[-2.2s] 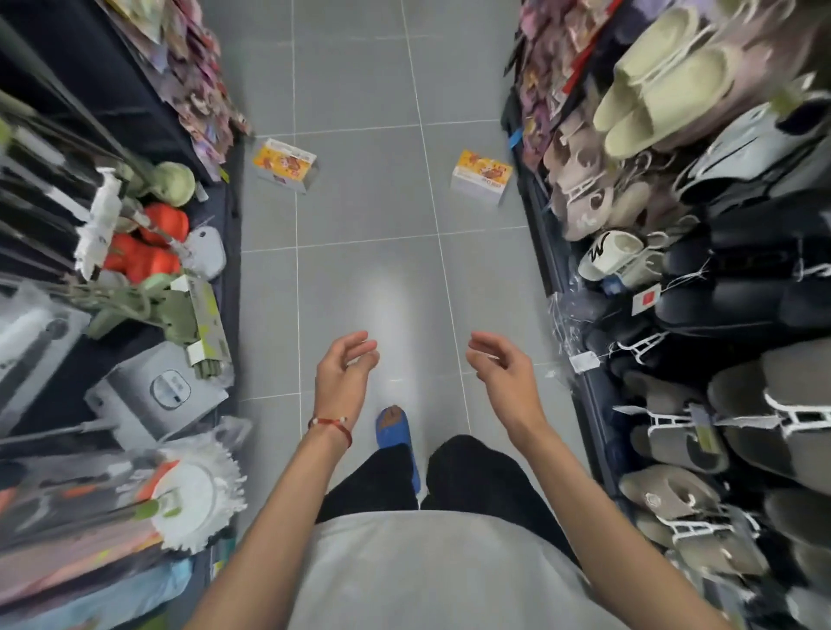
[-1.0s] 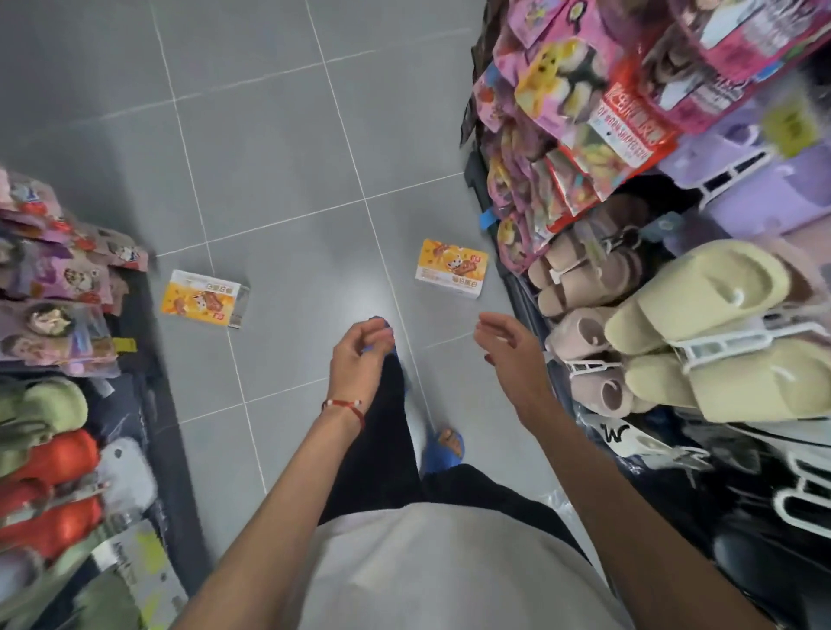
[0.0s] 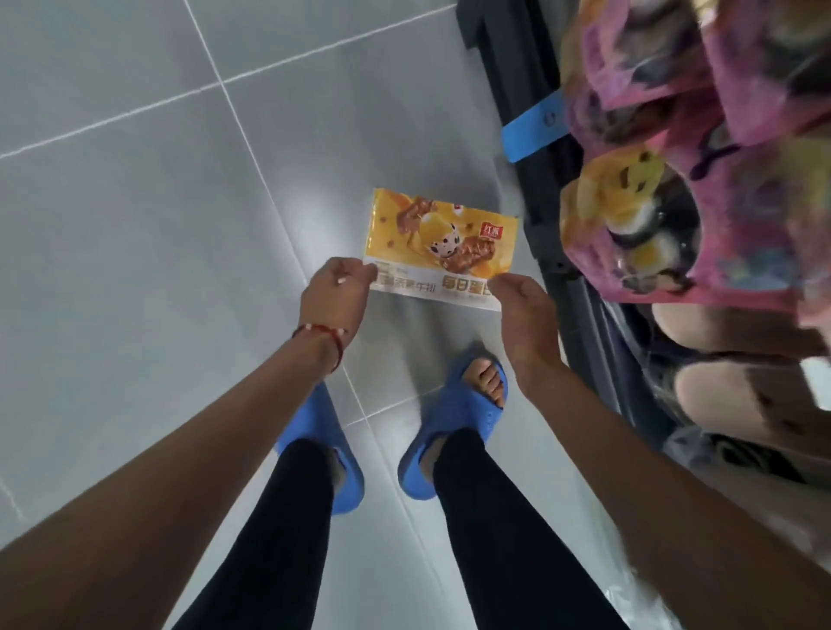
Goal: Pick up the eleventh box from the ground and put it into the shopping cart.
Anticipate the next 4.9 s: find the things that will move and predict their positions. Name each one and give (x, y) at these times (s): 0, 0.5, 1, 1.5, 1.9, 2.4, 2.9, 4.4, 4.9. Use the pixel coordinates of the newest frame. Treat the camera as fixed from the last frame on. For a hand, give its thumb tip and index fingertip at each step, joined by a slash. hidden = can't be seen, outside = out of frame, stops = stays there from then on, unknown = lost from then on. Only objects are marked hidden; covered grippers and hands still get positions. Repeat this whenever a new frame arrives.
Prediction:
yellow and white snack box: (439, 249) (443, 258) (382, 317) hidden hidden hidden hidden hidden hidden
left hand: (374, 267)/(368, 267) (390, 201)/(374, 222) (268, 284)/(252, 296) unknown
right hand: (490, 283)/(488, 279) (478, 225)/(495, 243) (447, 268)/(491, 265) unknown

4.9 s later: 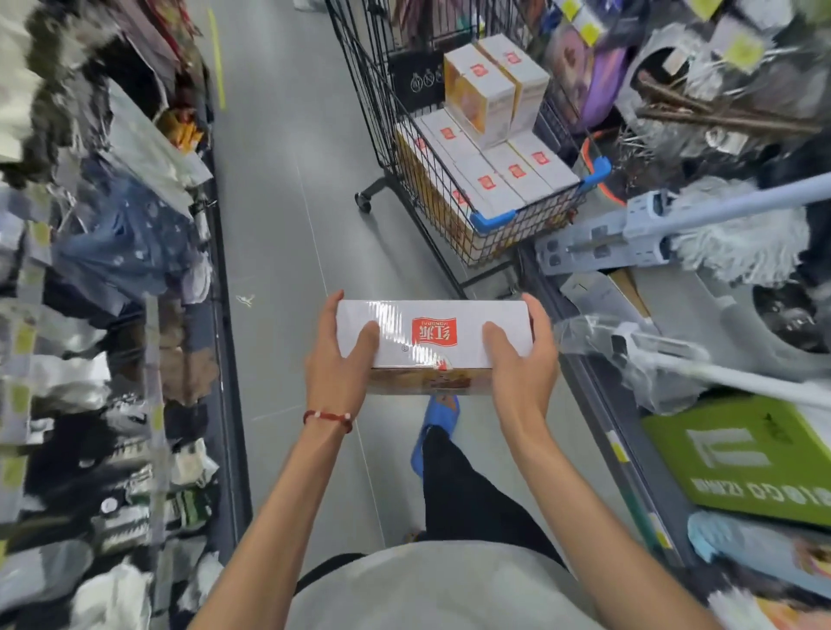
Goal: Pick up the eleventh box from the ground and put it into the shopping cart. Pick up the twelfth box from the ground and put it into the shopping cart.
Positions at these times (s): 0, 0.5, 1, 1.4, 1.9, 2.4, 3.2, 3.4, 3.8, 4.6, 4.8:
yellow and white snack box: (434, 344) (414, 142) (412, 39) (448, 24) (454, 70) (454, 85) (453, 85) (453, 85) (453, 85) hidden hidden
left hand: (369, 321)/(342, 290) (363, 125)/(344, 106) (378, 8)/outside outside (439, 47)/(444, 39) (443, 65)/(453, 59) (442, 69)/(450, 60) (446, 57)/(455, 46) (456, 85)/(472, 85) (495, 316)/(509, 333) (543, 418)/(559, 443)
right hand: (496, 328)/(524, 295) (461, 126)/(487, 108) (449, 47)/(481, 45) (468, 42)/(496, 50) (461, 75)/(488, 86) (457, 90)/(488, 100) (461, 91)/(483, 105) (472, 95)/(483, 96) (457, 134)/(467, 136) (440, 362)/(453, 363) (480, 470)/(496, 481)

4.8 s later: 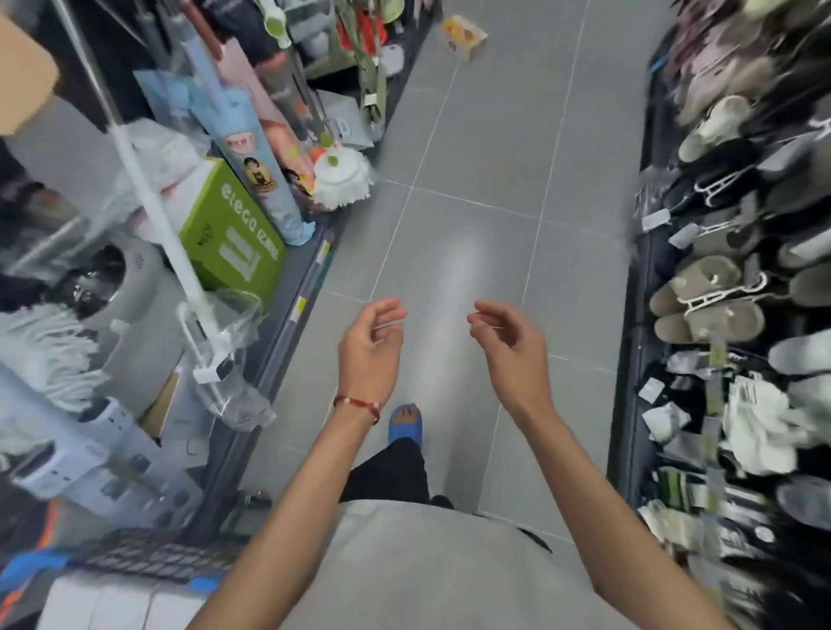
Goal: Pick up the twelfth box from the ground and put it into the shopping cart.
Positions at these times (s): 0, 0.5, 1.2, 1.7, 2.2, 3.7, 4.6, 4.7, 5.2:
left hand: (393, 329)/(399, 304) (466, 165)/(478, 143) outside outside outside outside (456, 46)/(456, 60) (454, 43)/(454, 58) (453, 23)/(453, 29)
right hand: (476, 323)/(474, 306) (537, 162)/(537, 147) outside outside outside outside (450, 18)/(448, 18) (449, 21)/(447, 19) (453, 6)/(452, 18)

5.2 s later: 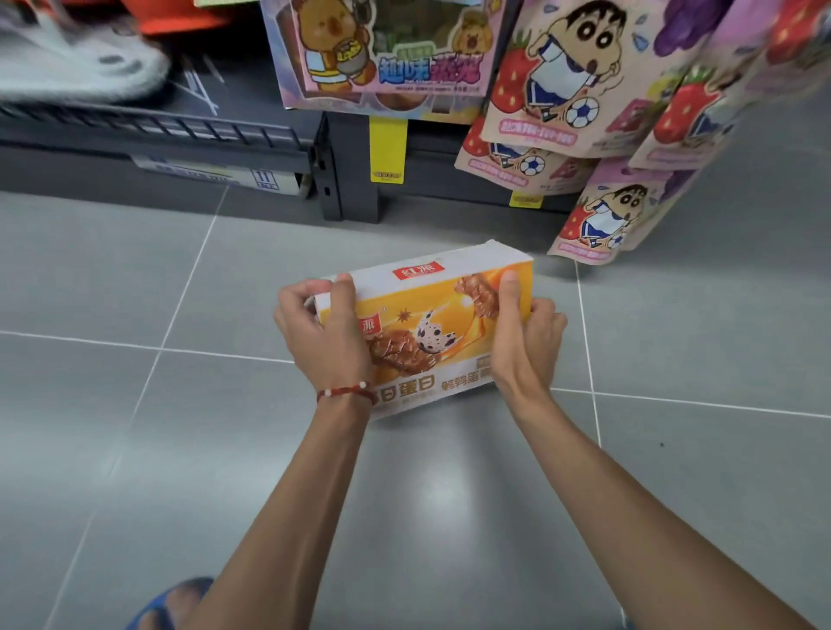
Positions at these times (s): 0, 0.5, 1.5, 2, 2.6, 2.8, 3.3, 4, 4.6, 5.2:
yellow and white snack box: (423, 331) (433, 332) (426, 177) hidden hidden hidden hidden hidden hidden hidden
left hand: (342, 276)/(333, 288) (361, 315)/(348, 284) unknown
right hand: (514, 274)/(513, 302) (513, 307)/(528, 268) outside unknown

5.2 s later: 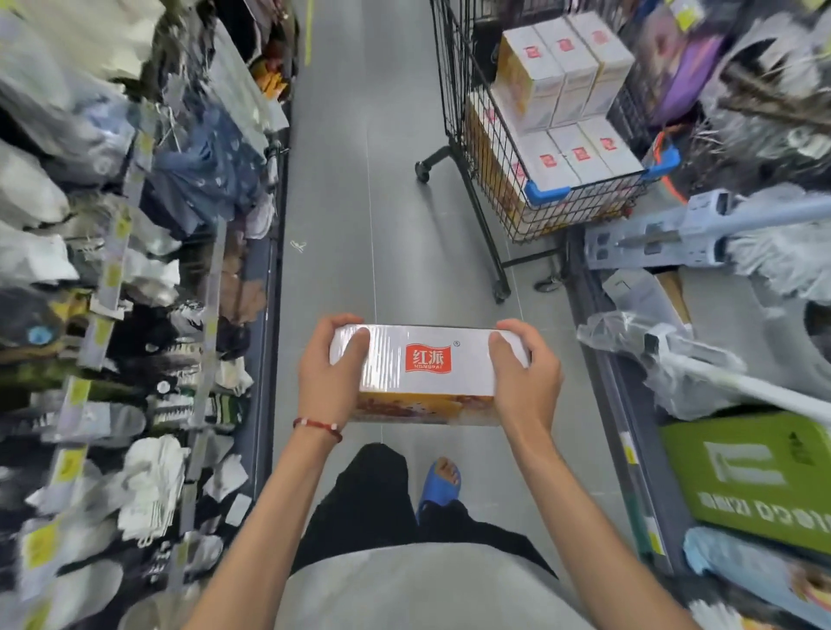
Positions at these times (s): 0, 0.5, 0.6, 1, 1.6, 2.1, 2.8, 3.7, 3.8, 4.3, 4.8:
yellow and white snack box: (427, 372) (434, 148) (439, 112) (484, 23) outside (504, 27) (504, 57) (504, 64) (505, 66) (508, 66) (506, 57)
left hand: (361, 333)/(361, 326) (389, 116)/(391, 111) (396, 77)/(399, 71) outside outside (505, 8)/(510, 5) (507, 35)/(509, 41) (503, 49)/(508, 49) (505, 49)/(509, 49) (510, 44)/(513, 43) (496, 42)/(509, 39)
right hand: (500, 336)/(496, 329) (492, 132)/(489, 124) (496, 99)/(494, 91) (535, 18)/(535, 15) (562, 14)/(564, 12) (515, 29)/(538, 42) (500, 58)/(541, 94) (506, 66)/(537, 86) (507, 68)/(539, 88) (511, 67)/(530, 105) (495, 57)/(529, 92)

